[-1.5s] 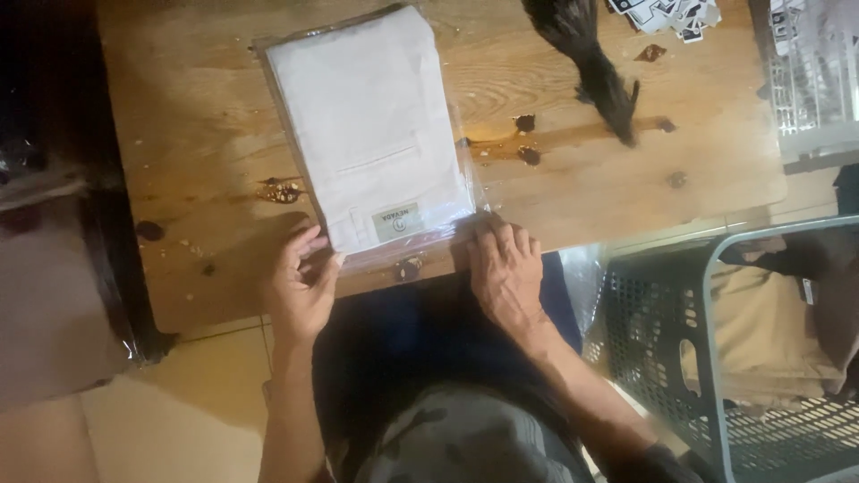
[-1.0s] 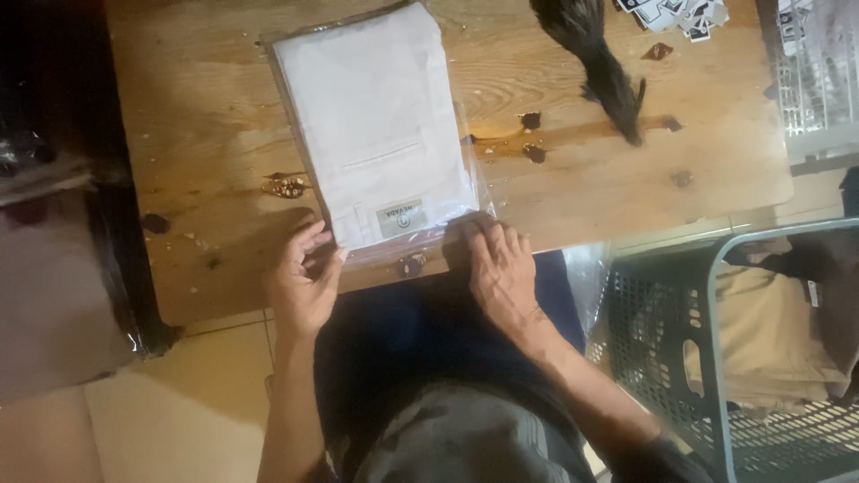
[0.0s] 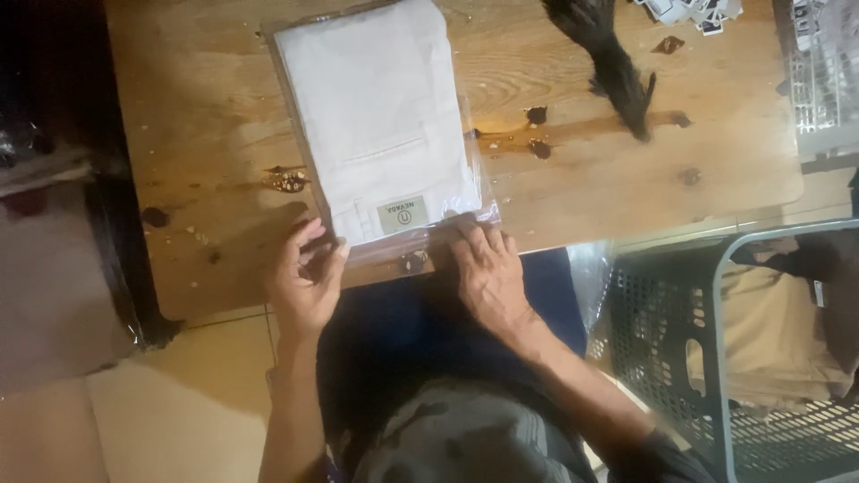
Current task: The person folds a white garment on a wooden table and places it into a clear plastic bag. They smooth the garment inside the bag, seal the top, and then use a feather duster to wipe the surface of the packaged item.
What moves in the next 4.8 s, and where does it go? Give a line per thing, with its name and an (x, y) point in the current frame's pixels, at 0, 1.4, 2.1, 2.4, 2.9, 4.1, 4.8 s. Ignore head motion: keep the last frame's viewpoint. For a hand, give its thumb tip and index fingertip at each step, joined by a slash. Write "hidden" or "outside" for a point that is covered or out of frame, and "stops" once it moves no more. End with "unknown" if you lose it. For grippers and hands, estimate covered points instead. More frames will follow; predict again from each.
left hand: (345, 250)/(318, 224) (364, 259)/(353, 239) (376, 258)/(359, 234) (378, 259)/(358, 234) (366, 247)/(354, 227) (413, 298)/(398, 252) (432, 293)/(421, 248)
right hand: (470, 255)/(448, 248) (453, 256)/(434, 262) (454, 254)/(441, 258) (479, 246)/(460, 240) (487, 225)/(482, 225) (457, 195)/(444, 191) (436, 211)/(440, 182)

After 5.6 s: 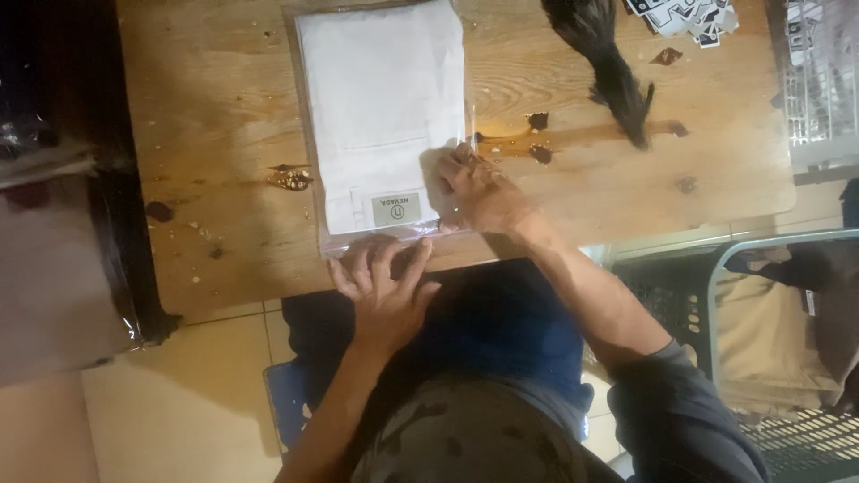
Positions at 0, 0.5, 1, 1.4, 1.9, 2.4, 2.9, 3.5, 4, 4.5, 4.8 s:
left hand: (435, 287)/(429, 246) (445, 293)/(435, 246) (461, 289)/(447, 242) (461, 290)/(447, 240) (457, 292)/(446, 244) (453, 288)/(442, 245) (454, 288)/(441, 245) (452, 286)/(439, 245) (448, 283)/(437, 246) (419, 285)/(403, 244) (406, 290)/(394, 249)
right hand: (446, 216)/(450, 189) (451, 211)/(435, 181) (448, 216)/(429, 180) (442, 213)/(432, 183) (442, 212)/(438, 194) (442, 214)/(441, 191) (445, 217)/(443, 181) (435, 224)/(438, 187) (426, 227)/(431, 198) (427, 223)/(424, 188) (424, 226)/(425, 191)

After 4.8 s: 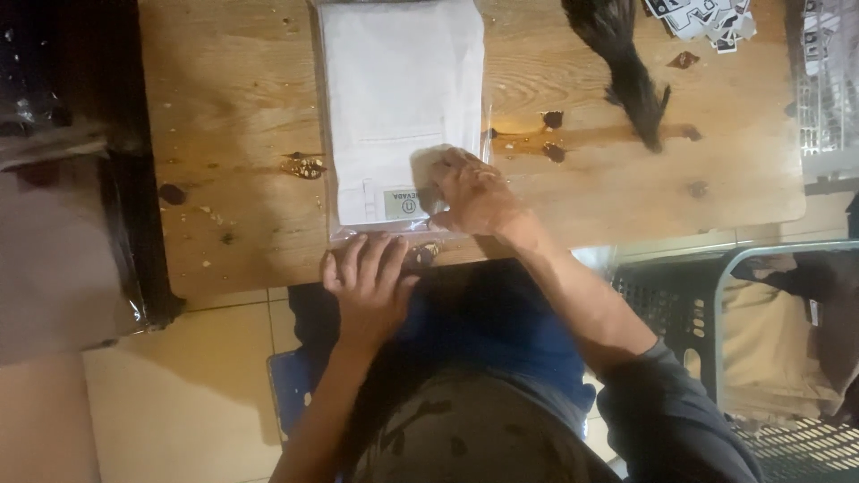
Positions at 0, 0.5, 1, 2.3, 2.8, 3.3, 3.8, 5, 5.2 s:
left hand: (414, 283)/(403, 242) (414, 287)/(400, 244) (413, 280)/(401, 243) (394, 282)/(376, 241) (389, 281)/(376, 241) (390, 277)/(374, 241) (385, 278)/(368, 243) stops
right hand: (434, 221)/(436, 185) (419, 214)/(413, 191) (419, 220)/(414, 189) (403, 214)/(399, 189) (395, 222)/(396, 185) (393, 220)/(380, 215) (374, 227)/(374, 214) (387, 227)/(396, 180) (411, 218)/(417, 178)

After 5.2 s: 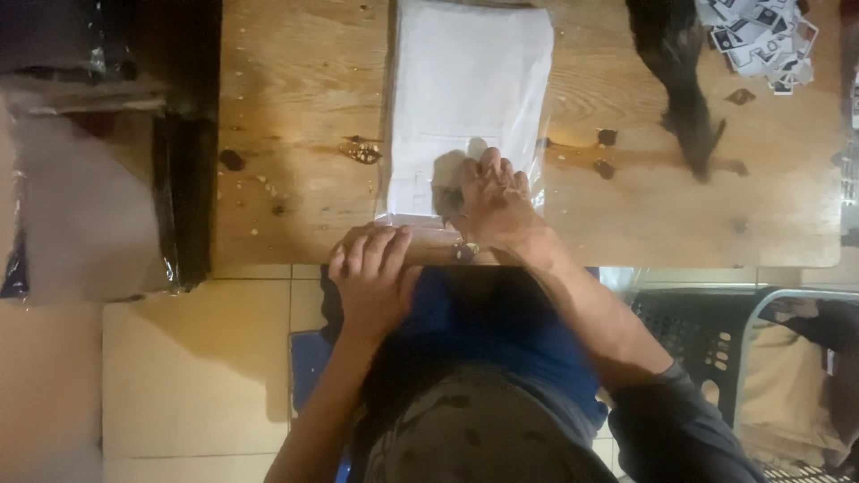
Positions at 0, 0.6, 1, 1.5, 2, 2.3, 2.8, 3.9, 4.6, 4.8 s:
white garment in clear plastic bag: (467, 118) (469, 117) (468, 117) (470, 117) (468, 117) (469, 117) (470, 126) (467, 155) stops
left hand: (423, 271)/(410, 230) (425, 271)/(411, 232) (475, 279)/(454, 237) (435, 264)/(416, 230) (392, 253)/(380, 227) (383, 233)/(378, 225) (387, 235)/(381, 241) (397, 258)/(372, 272) (425, 278)/(403, 269) (453, 277)/(430, 259)
right hand: (456, 215)/(467, 176) (521, 229)/(556, 192) (513, 233)/(541, 215) (523, 234)/(548, 215) (527, 238)/(550, 218) (516, 232)/(551, 216) (536, 240)/(542, 243) (548, 265)/(535, 278) (492, 273)/(485, 281) (461, 269)/(460, 276)

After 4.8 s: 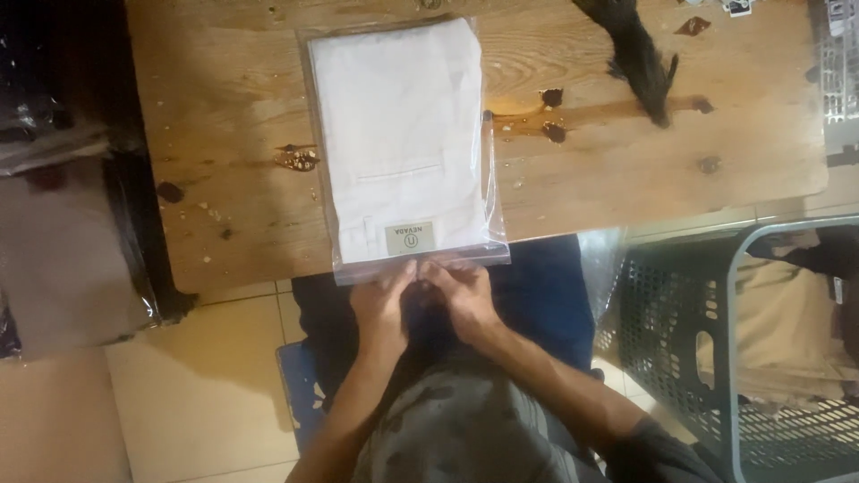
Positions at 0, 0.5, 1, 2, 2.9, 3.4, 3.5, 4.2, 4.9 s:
white garment in clear plastic bag: (403, 148) (405, 148) (399, 153) (405, 162) (400, 106) (393, 107) (397, 103) (386, 104) (448, 117)
dark feather duster: (624, 24) (624, 24) (624, 24) (624, 24) (435, 153) (440, 41) (478, 40) (605, 69) (608, 67)
left hand: (417, 269)/(391, 255) (422, 256)/(406, 257) (414, 271)/(414, 264) (330, 284)/(344, 282) (270, 132)/(269, 127) (287, 139)/(290, 121) (291, 123)/(274, 114) (307, 127)/(272, 115) (362, 229)/(370, 220)
right hand: (420, 261)/(422, 267) (447, 260)/(442, 272) (498, 248)/(489, 268) (532, 254)/(508, 248) (465, 171)/(449, 148) (470, 100)/(473, 57) (485, 116)/(484, 70) (489, 42)/(499, 7) (610, 145)/(648, 103)

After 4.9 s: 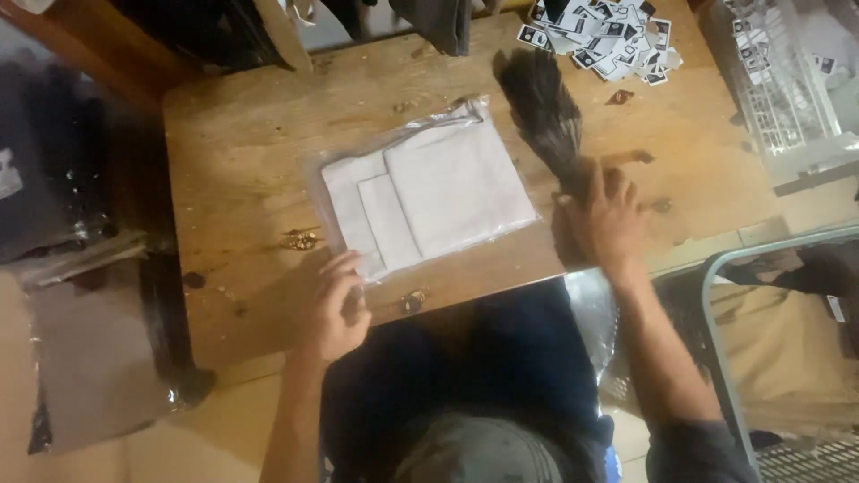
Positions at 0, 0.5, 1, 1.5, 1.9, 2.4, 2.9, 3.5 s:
white garment in clear plastic bag: (425, 193) (423, 191) (425, 196) (420, 208) (444, 275) (402, 244) (319, 266) (293, 288)
dark feather duster: (556, 138) (362, 270) (536, 164) (597, 135) stops
left hand: (358, 295)/(363, 286) (288, 262)/(276, 254) (372, 262)/(355, 224) (394, 321)/(358, 259) (345, 337)/(362, 317) (285, 221)/(251, 216) (337, 389)/(340, 358) (293, 368)/(294, 357)
right hand: (571, 199)/(595, 162) (441, 293)/(422, 267) (580, 221)/(576, 179) (511, 218)/(520, 181) (561, 262)/(541, 257) (481, 180)/(507, 160) (427, 323)/(406, 304) (364, 214)/(367, 199)

